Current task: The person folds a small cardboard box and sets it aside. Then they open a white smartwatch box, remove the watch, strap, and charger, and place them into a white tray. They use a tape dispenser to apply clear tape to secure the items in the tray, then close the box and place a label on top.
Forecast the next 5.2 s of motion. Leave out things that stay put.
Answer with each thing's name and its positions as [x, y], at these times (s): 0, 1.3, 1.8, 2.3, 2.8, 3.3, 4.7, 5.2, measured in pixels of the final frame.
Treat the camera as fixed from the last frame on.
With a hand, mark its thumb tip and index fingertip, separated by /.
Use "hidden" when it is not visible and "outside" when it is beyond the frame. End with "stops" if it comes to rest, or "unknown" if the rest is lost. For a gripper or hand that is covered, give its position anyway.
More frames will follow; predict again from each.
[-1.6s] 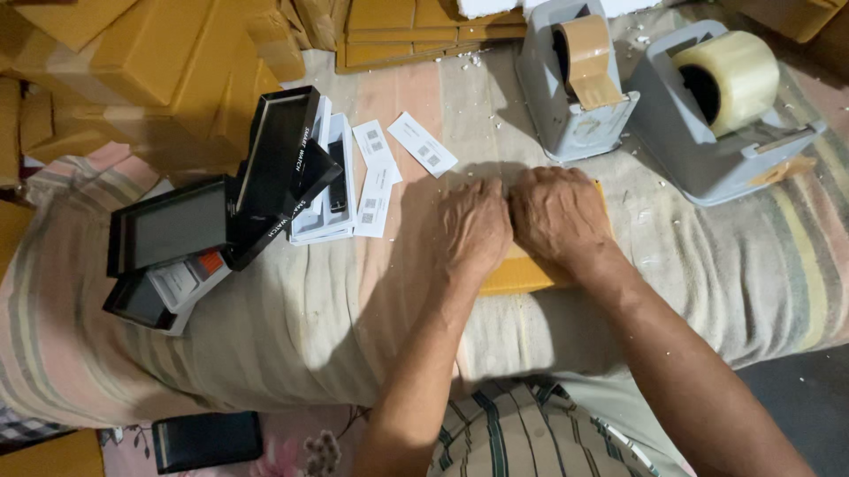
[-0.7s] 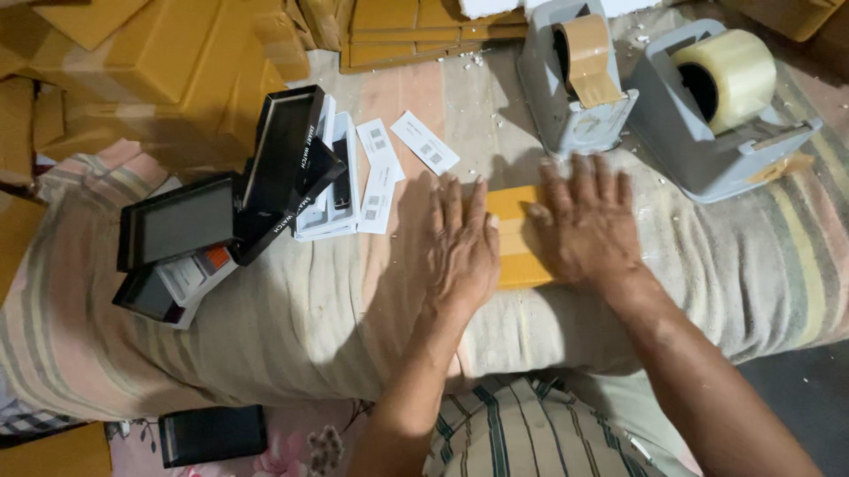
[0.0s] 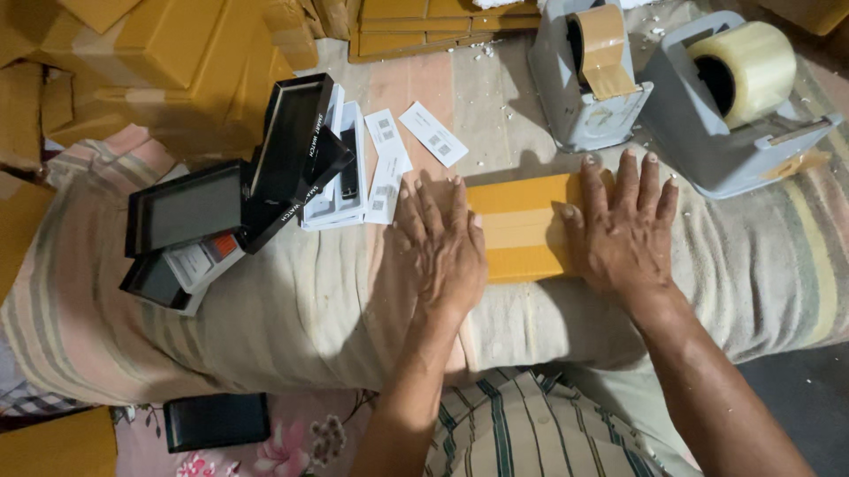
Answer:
small taped yellow cardboard box: [533, 228] [540, 209] [524, 240] [535, 242] stops
left hand: [478, 218]/[457, 179] [489, 262]/[476, 205] [453, 204]/[445, 175] [444, 211]/[448, 178] [552, 208]/[530, 169] [463, 209]/[453, 196] [484, 182]/[477, 190] [482, 245]/[467, 194]
right hand: [567, 207]/[592, 158] [597, 258]/[595, 187] [545, 221]/[586, 159] [455, 243]/[461, 186] [566, 213]/[588, 164] [564, 202]/[596, 157] [527, 189]/[548, 195] [575, 241]/[586, 188]

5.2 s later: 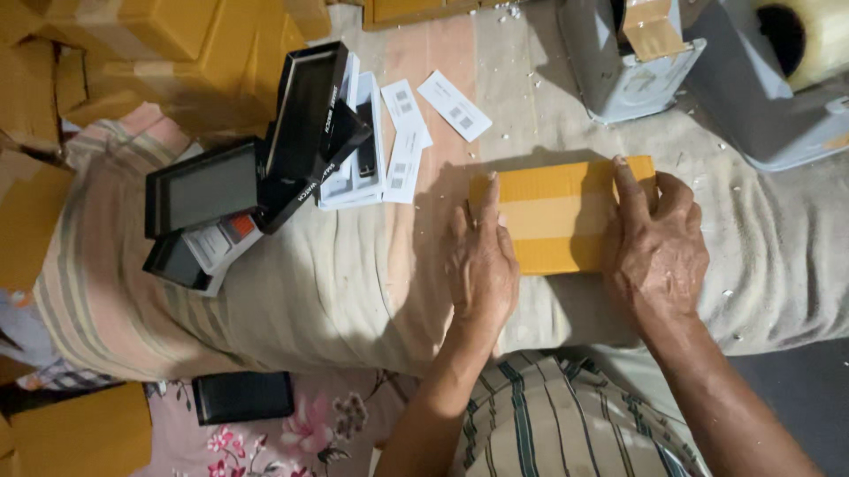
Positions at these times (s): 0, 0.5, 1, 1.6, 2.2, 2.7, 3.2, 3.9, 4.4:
small taped yellow cardboard box: [564, 216] [560, 216] [558, 220] [560, 217] [568, 223] [552, 227] [559, 304] hidden hidden
left hand: [506, 224]/[491, 170] [527, 241]/[463, 196] [496, 193]/[463, 154] [476, 215]/[445, 180] [491, 185]/[481, 183] [488, 172]/[484, 181] [479, 194]/[479, 191] [503, 199]/[498, 192] [506, 198]/[501, 192]
right hand: [607, 220]/[621, 162] [581, 239]/[648, 171] [557, 197]/[606, 133] [641, 194]/[666, 136] [605, 174]/[628, 165] [551, 203]/[598, 176] [590, 295]/[615, 262] outside [795, 47]/[824, 32]

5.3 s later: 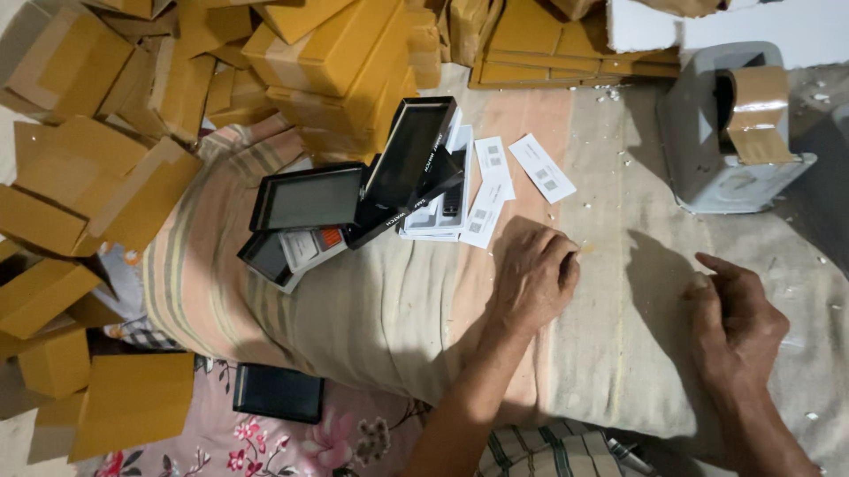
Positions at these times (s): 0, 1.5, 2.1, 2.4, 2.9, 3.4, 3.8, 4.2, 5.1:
white smartwatch box tray: [440, 186] [488, 201] [693, 248] [701, 253] [732, 281] [615, 205] [544, 225] stops
long black watch strap: hidden hidden hidden [602, 235] [602, 235] [602, 235] [602, 235] [602, 235] [633, 242]
white folded paper leaflet: hidden hidden hidden hidden hidden [687, 257] [687, 257] [687, 257] [695, 230]
left hand: [573, 258]/[572, 249] [510, 268]/[500, 250] [622, 293]/[627, 289] [690, 338]/[620, 262] [705, 382]/[733, 349] [581, 285]/[600, 273] [538, 296]/[556, 276] [577, 305]/[575, 276] [615, 298]/[607, 265]
right hand: [706, 282]/[703, 263] [677, 286]/[677, 264] [763, 277]/[724, 271] [770, 276]/[762, 263] [813, 292]/[759, 253] [767, 285]/[744, 268] [717, 282]/[712, 268] [732, 295]/[740, 275] [649, 286]/[681, 239]

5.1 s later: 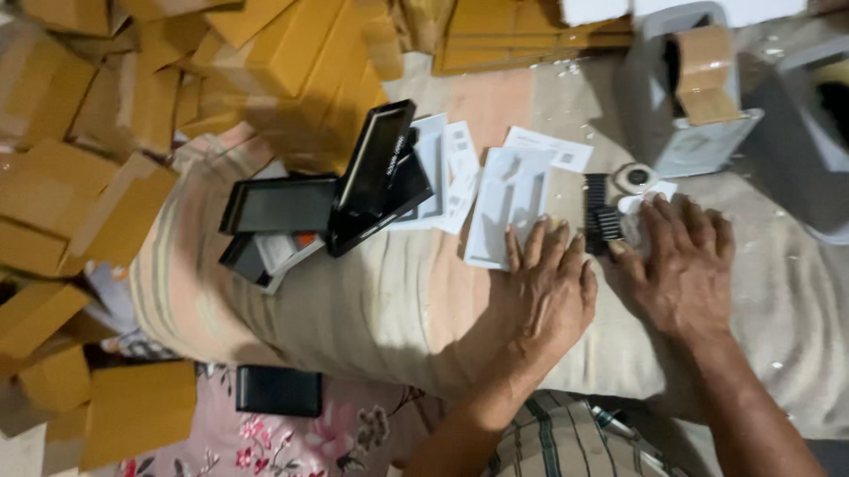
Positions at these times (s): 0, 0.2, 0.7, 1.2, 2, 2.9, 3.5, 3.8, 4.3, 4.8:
smartwatch body: [635, 178] [635, 178] [635, 178] [632, 178] [583, 253] [581, 269] [574, 290] [574, 286] [586, 261] [603, 263]
white folded paper leaflet: [659, 195] [658, 195] [649, 211] stops
left hand: [588, 268]/[579, 237] [588, 267]/[586, 243] [558, 231]/[556, 217] [634, 193]/[619, 178] [564, 235]/[601, 232] [559, 242]/[596, 251] [531, 236]/[637, 248] [528, 235]/[634, 241] [583, 213]/[625, 243] [549, 215]/[620, 234]
right hand: [622, 254]/[649, 205] [636, 244]/[665, 200] [699, 275]/[703, 269] [679, 275]/[681, 268] [670, 276]/[674, 272] [672, 277]/[674, 273] [666, 278]/[680, 275] [667, 278]/[682, 274] [666, 279]/[670, 272] [661, 280]/[666, 272]

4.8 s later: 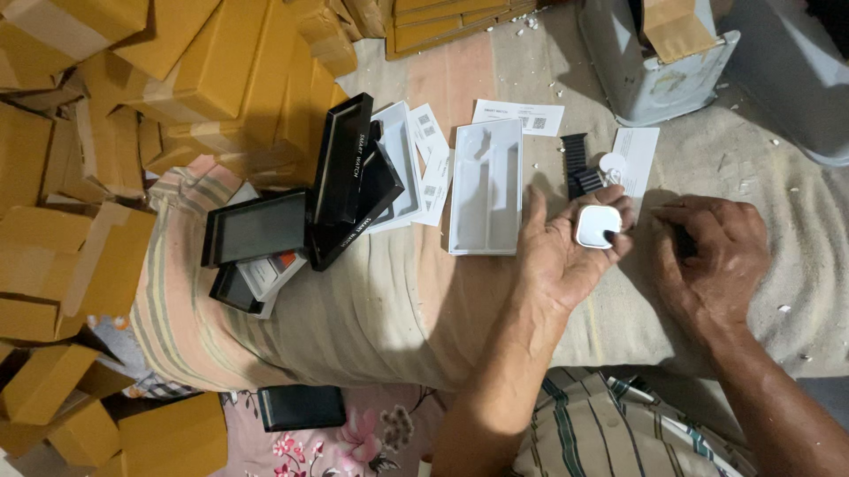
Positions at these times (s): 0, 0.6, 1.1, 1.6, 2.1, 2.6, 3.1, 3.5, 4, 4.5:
smartwatch body: [597, 227] [589, 245] [595, 237] [598, 238] [606, 231] [556, 234] [570, 236] [586, 242] [586, 224] [549, 221]
left hand: [534, 186]/[610, 192] [559, 194]/[611, 221] [556, 201]/[598, 206] [604, 221]/[598, 190] [601, 249]/[574, 183] [539, 211]/[562, 200] [534, 201]/[574, 192] [553, 196]/[559, 177] [580, 231]/[576, 226] [570, 240]/[536, 200]
right hand: [662, 233]/[667, 223] [654, 236]/[661, 226] [650, 235]/[660, 225] [652, 236]/[659, 226] [652, 234]/[659, 225] [652, 237]/[660, 226] [653, 237]/[645, 216] [589, 265]/[583, 214] [597, 238]/[596, 225] [615, 255]/[617, 216]

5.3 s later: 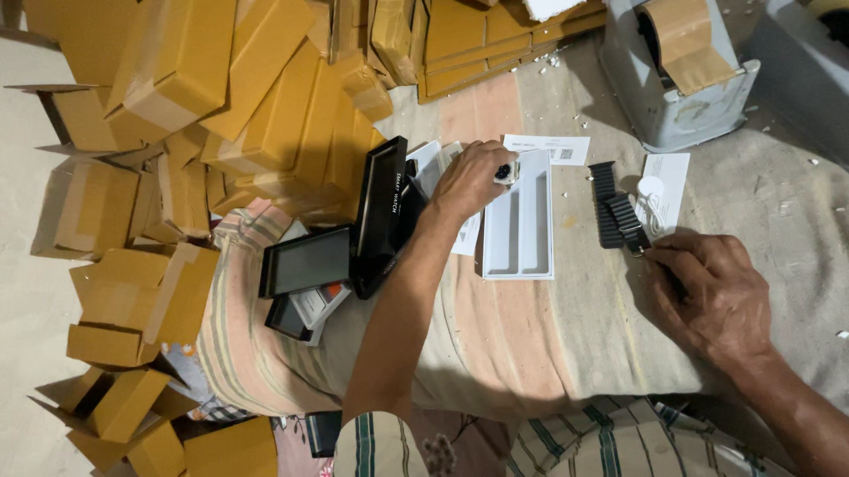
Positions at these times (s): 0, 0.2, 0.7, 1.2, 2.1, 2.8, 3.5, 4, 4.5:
white smartwatch box tray: [517, 216] [517, 216] [528, 219] [551, 233] stops
smartwatch body: [504, 172] [506, 175] [523, 187] stops
left hand: [494, 187]/[511, 157] [506, 193]/[513, 149] [561, 291]/[558, 269] [617, 312]/[603, 281] outside outside outside outside outside
right hand: [652, 278]/[657, 256] [652, 280]/[655, 256] [657, 276]/[658, 255] [838, 223]/[844, 221] outside outside outside outside outside

